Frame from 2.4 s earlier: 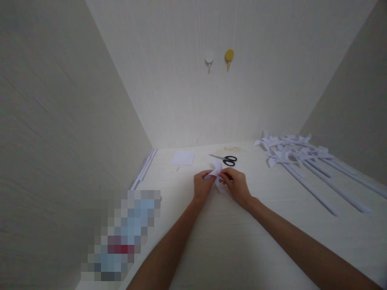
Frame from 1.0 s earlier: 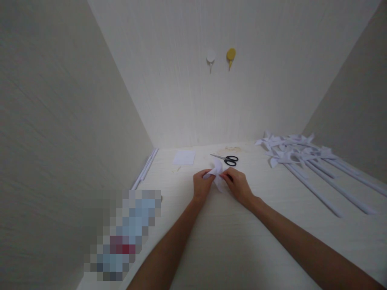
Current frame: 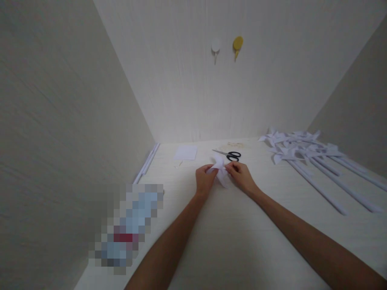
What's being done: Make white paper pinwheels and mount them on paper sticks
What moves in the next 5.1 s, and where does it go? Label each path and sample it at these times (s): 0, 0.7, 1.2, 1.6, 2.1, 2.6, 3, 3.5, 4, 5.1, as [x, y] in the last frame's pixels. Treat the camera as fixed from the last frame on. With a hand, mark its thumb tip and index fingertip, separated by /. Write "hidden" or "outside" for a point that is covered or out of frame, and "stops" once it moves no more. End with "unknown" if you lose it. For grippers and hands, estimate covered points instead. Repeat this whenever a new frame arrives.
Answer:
white paper pinwheel: [220, 168] [219, 169] [220, 169] [220, 169] [220, 169] [223, 165] [226, 164] [226, 165] [229, 166] [229, 165]
left hand: [217, 170]/[218, 167] [218, 169]/[220, 170] [218, 170]/[221, 172] [218, 171]/[220, 170] [217, 170]/[219, 169] [220, 169]/[224, 163] [220, 172]/[225, 163] [218, 174]/[224, 164] [218, 174]/[229, 166] [218, 175]/[228, 165]

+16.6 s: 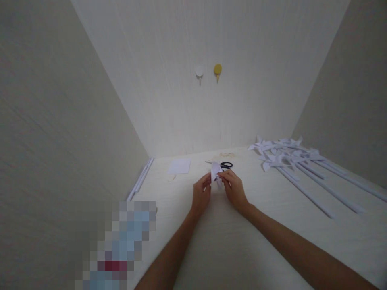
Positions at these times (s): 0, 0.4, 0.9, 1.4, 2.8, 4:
white paper pinwheel: [215, 173] [212, 178] [214, 179] stops
left hand: [209, 185]/[215, 173] [208, 181]/[213, 181] [209, 183]/[214, 184] [208, 183]/[213, 185] [210, 184]/[215, 188] [211, 183]/[214, 184]
right hand: [222, 178]/[215, 176] [219, 180]/[214, 180] [217, 180]/[215, 176] [217, 179]/[215, 176] [218, 180]/[219, 183] [218, 179]/[219, 185]

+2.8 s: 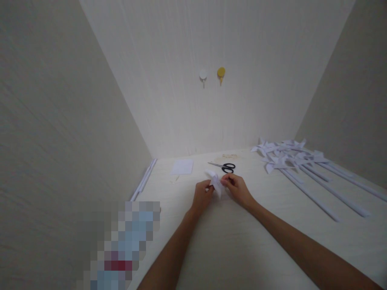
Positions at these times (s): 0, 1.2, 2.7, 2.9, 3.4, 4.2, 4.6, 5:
left hand: [213, 185]/[219, 189] [214, 183]/[218, 185] [215, 183]/[218, 178] stops

